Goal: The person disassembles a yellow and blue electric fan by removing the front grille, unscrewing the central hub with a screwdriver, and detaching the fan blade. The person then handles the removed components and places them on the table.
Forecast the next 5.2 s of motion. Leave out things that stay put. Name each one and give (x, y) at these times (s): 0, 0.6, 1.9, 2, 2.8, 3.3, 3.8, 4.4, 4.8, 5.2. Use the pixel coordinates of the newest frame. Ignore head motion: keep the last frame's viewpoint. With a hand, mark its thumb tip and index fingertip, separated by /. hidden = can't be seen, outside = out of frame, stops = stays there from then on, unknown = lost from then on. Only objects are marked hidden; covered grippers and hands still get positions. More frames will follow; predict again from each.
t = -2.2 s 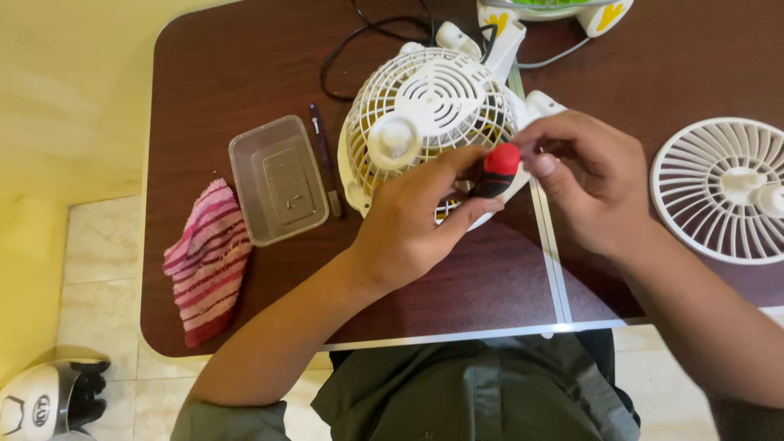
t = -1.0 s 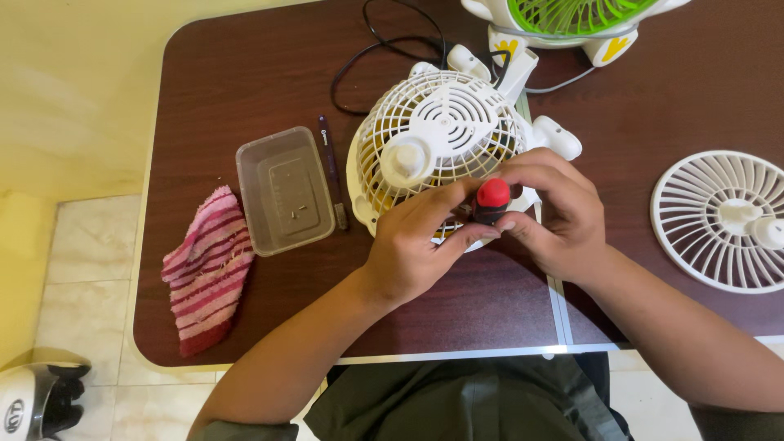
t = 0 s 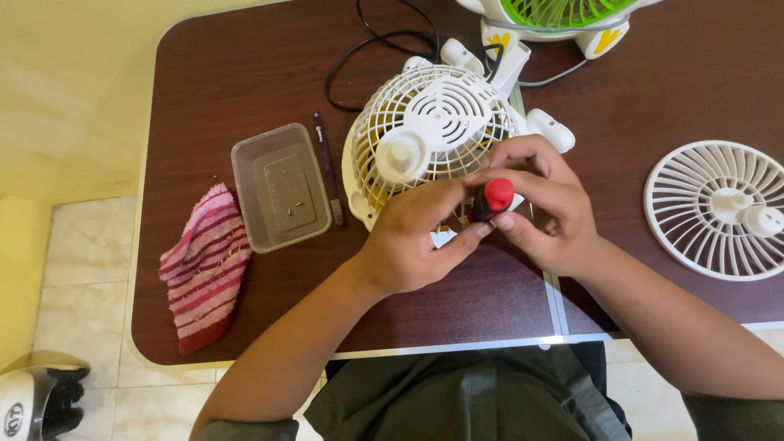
red and black screwdriver: (491, 202) (495, 207) (502, 211) (501, 206) (490, 204) (485, 205) (491, 203) (485, 221) (495, 218) (493, 210)
right hand: (497, 223)/(479, 182) (502, 232)/(520, 167) (502, 234)/(508, 178) (513, 222)/(520, 173) (505, 210)/(497, 177) (494, 217)/(493, 181) (493, 220)/(495, 181) (482, 239)/(484, 198) (481, 248)/(498, 189) (497, 232)/(511, 184)

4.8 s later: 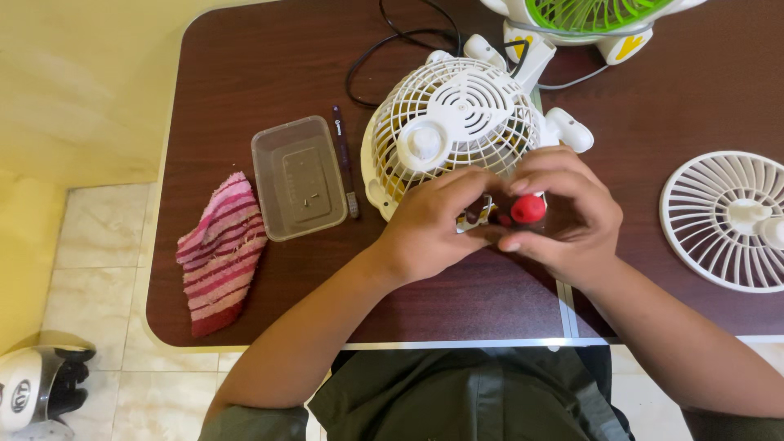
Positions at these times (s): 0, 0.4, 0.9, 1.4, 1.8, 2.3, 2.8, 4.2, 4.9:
red and black screwdriver: (514, 212) (513, 204) (515, 202) (516, 204) (514, 202) (515, 209) (510, 213) (454, 189) (475, 244)
left hand: (506, 237)/(503, 190) (502, 230)/(507, 179) (499, 234)/(502, 191) (500, 234)/(501, 186) (500, 233)/(502, 181) (498, 235)/(503, 184) (505, 244)/(505, 190) (470, 207)/(470, 175) (474, 237)/(472, 233)
right hand: (499, 241)/(521, 183) (517, 226)/(534, 179) (514, 220)/(531, 176) (521, 220)/(525, 178) (523, 215)/(519, 173) (523, 222)/(520, 184) (517, 225)/(519, 183) (565, 171)/(531, 175) (610, 230)/(580, 242)

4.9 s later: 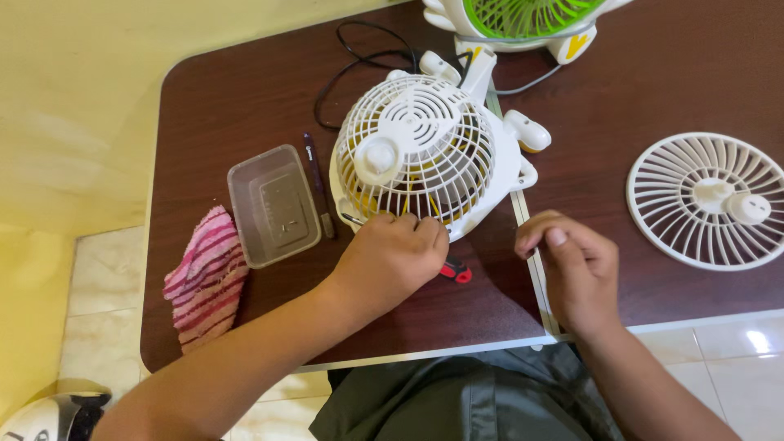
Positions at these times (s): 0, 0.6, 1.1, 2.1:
red and black screwdriver: (429, 258) (445, 269) (457, 287) (447, 286)
white fan with yellow blades: (425, 152) (429, 158) (437, 172) (436, 173)
left hand: (428, 252)/(425, 248) (430, 249)/(430, 244) (437, 264)/(432, 264) (430, 264)/(428, 263)
right hand: (551, 232)/(528, 246) (516, 255)/(511, 232) (495, 255)/(464, 238) (479, 259)/(460, 235)

